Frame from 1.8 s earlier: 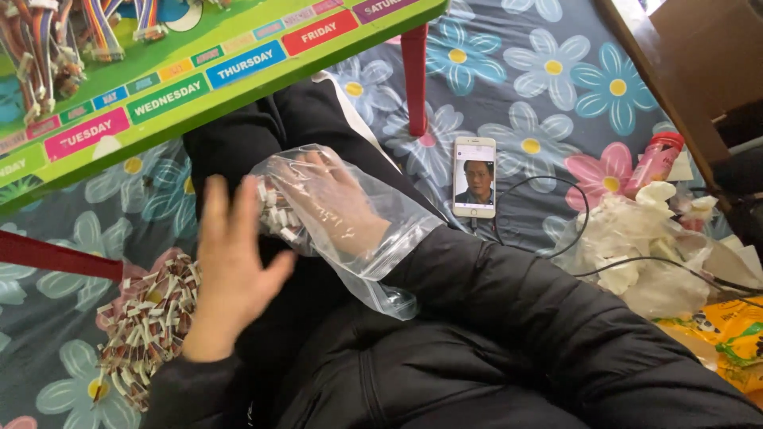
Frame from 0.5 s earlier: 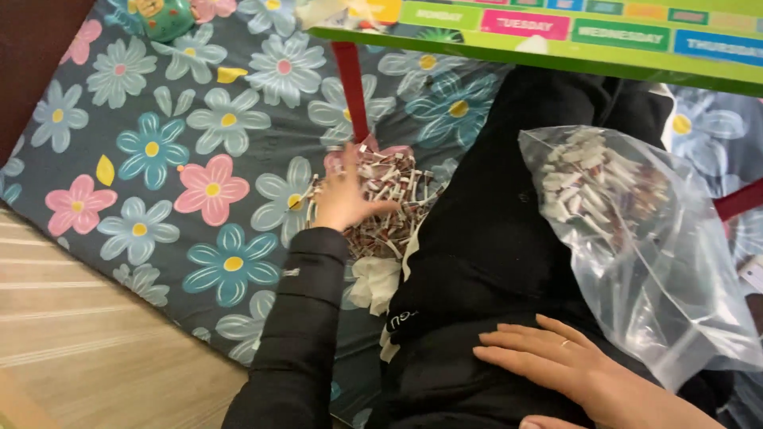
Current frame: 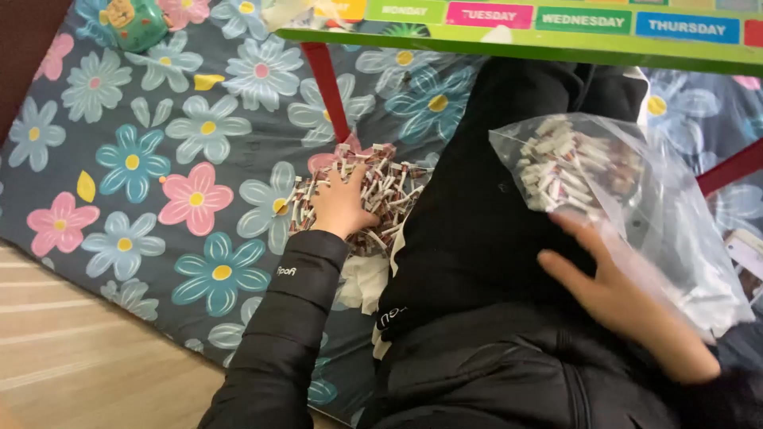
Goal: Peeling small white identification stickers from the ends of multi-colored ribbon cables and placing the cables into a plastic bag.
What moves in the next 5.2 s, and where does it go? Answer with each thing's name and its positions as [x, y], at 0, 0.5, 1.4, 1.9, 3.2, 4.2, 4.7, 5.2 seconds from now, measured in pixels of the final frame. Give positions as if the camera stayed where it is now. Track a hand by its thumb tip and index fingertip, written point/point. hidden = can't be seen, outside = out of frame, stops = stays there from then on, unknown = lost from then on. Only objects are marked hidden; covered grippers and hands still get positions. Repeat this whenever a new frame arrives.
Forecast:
clear plastic bag of cables: [620, 205] [666, 146] [672, 159] stops
loose handful of ribbon cables: [352, 197] [362, 187] [656, 275] [677, 288] stops
aligned bundle of ribbon cables with white connectors: hidden hidden hidden [619, 217] [646, 315] [631, 305] [626, 272] [552, 293]
left hand: [372, 222]/[362, 164] [366, 220]/[355, 179] [643, 299]/[668, 248] [637, 227]/[625, 220] [657, 321]/[684, 307] [655, 314]/[681, 312] [666, 294]/[660, 289] [578, 317]/[571, 330]
right hand: [550, 262]/[556, 216] [571, 198]/[587, 190] [690, 239]/[663, 221] [656, 294]/[662, 222] [686, 330]/[695, 315] [644, 257]/[653, 264] [648, 318]/[660, 320] [651, 283]/[647, 251]

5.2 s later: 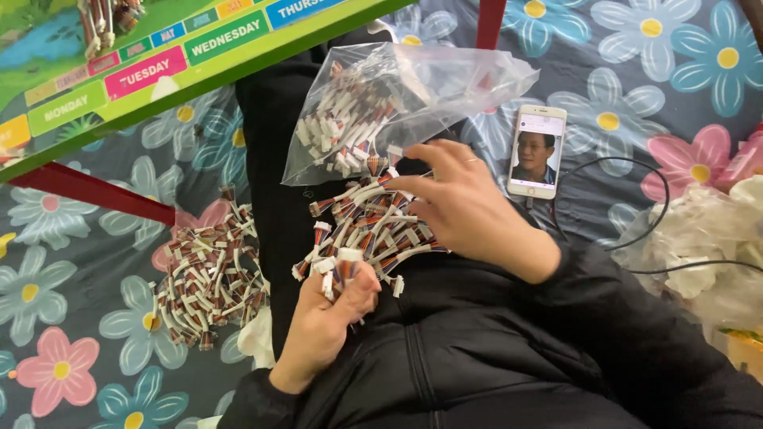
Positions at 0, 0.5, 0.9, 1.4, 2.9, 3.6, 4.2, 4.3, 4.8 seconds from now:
aligned bundle of ribbon cables with white connectors: [337, 269] [375, 248] [309, 246] [302, 226] [304, 218] [271, 217] [394, 266] [408, 272] [351, 246]
left hand: [366, 276]/[371, 288] [359, 271]/[380, 222] [332, 255]/[349, 220] [327, 225]/[337, 192] [339, 211]/[345, 223] [299, 205]/[314, 211] [396, 250]/[407, 202] [404, 260]/[417, 208] [362, 256]/[380, 195]
right hand: [419, 209]/[399, 188] [397, 237]/[387, 220] [404, 188]/[392, 174] [390, 192]/[380, 186] [389, 238]/[395, 246] [447, 213]/[444, 210] [427, 254]/[416, 214] [427, 251]/[421, 201] [424, 218]/[418, 203]

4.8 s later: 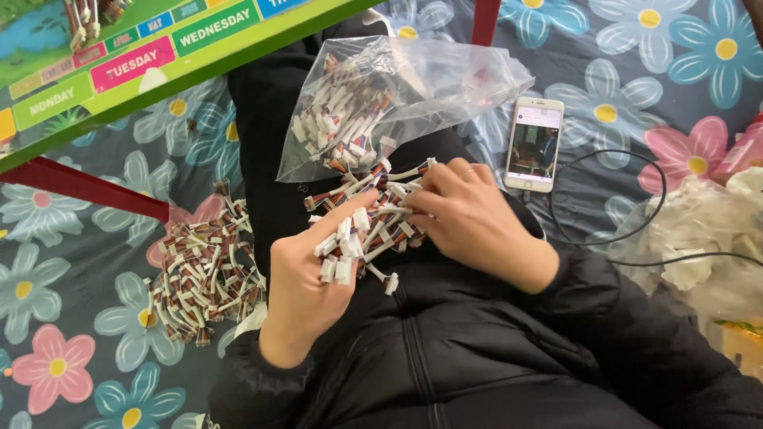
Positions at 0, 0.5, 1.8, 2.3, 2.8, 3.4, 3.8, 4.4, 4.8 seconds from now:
aligned bundle of ribbon cables with white connectors: [342, 248] [392, 272] [403, 286] [294, 247] [345, 244] [341, 237] [359, 249] [401, 283] [367, 269]
left hand: [353, 257]/[370, 196] [394, 260]/[408, 199] [413, 284]/[425, 222] [335, 229]/[345, 210] [336, 267]/[356, 194] [361, 236]/[367, 237] [361, 249]/[377, 229] [402, 259]/[417, 213] [374, 262]/[388, 231]
right hand: [416, 219]/[410, 204] [410, 238]/[401, 198] [434, 248]/[426, 238] [395, 222]/[361, 205] [377, 219]/[357, 201] [393, 232]/[378, 220] [459, 251]/[433, 241] [424, 252]/[402, 207] [438, 256]/[423, 245]

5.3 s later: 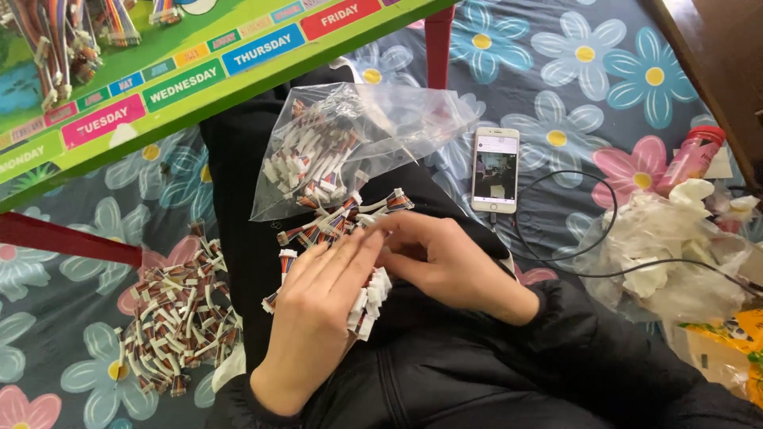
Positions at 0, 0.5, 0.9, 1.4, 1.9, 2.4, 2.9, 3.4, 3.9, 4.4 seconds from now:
aligned bundle of ribbon cables with white connectors: [367, 300] [332, 283] [292, 277] [326, 270] [327, 279] [256, 270] [291, 264] [292, 261] [261, 262] [257, 262]
left hand: [369, 284]/[377, 234] [342, 290]/[343, 229] [311, 286]/[316, 234] [329, 275]/[326, 225] [327, 293]/[345, 239] [293, 263]/[289, 243] [297, 281]/[298, 231] [297, 278]/[303, 224] [291, 270]/[290, 229] [291, 253]/[285, 247]
right hand: [386, 262]/[372, 244] [383, 251]/[369, 214] [369, 245]/[353, 234] [348, 243]/[336, 236] [378, 256]/[364, 255] [351, 242]/[338, 234] [337, 238]/[324, 228] [328, 241]/[316, 231] [314, 234]/[293, 210] [328, 252]/[308, 245]

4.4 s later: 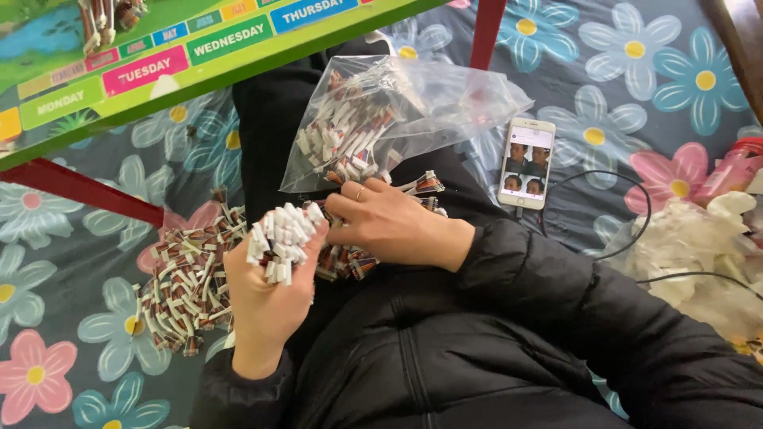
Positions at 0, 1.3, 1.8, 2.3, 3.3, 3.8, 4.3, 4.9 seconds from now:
aligned bundle of ribbon cables with white connectors: [286, 238] [287, 235] [221, 244] [244, 240] [244, 242] [257, 248] [229, 249] [294, 248]
left hand: [321, 232]/[315, 225] [325, 226]/[328, 228] [259, 222]/[257, 216] [276, 223]/[286, 214] [287, 235]/[268, 223] [297, 257]/[288, 252] [281, 236]/[278, 260] [316, 265]/[304, 230]
right hand: [351, 235]/[332, 227] [352, 238]/[353, 216] [317, 243]/[312, 239] [319, 236]/[320, 226] [296, 233]/[297, 227] [364, 232]/[372, 228] [378, 179]/[362, 183] [353, 234]/[332, 199]

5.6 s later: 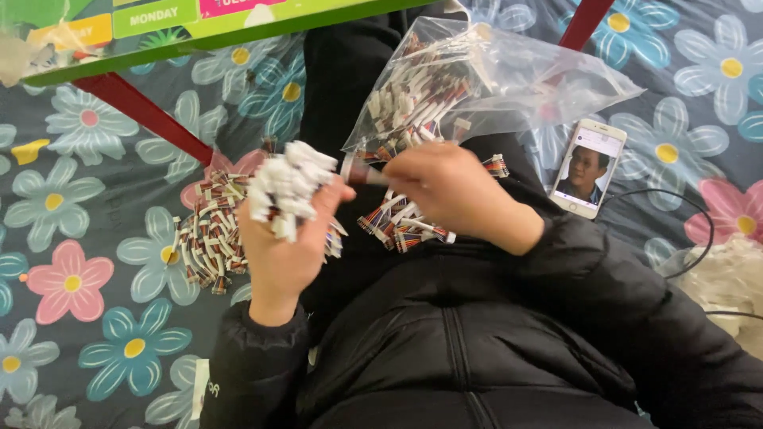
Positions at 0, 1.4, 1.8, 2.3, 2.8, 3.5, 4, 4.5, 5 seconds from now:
aligned bundle of ribbon cables with white connectors: [292, 188] [314, 190] [336, 199] [333, 193] [324, 188] [313, 192] [316, 200] [304, 186] [321, 199]
left hand: [344, 180]/[345, 197] [361, 189]/[343, 215] [369, 217]/[361, 202] [370, 208]/[371, 194] [372, 203]/[373, 189] [359, 197]/[345, 179] [363, 204]/[352, 197] [355, 189]/[341, 177] [362, 203]/[346, 198]
right hand: [392, 183]/[388, 185] [396, 211]/[379, 202] [398, 230]/[369, 231] [382, 230]/[383, 219] [387, 224]/[387, 210] [409, 205]/[406, 200] [405, 192]/[406, 185] [403, 180]/[388, 173] [379, 170]/[388, 150]

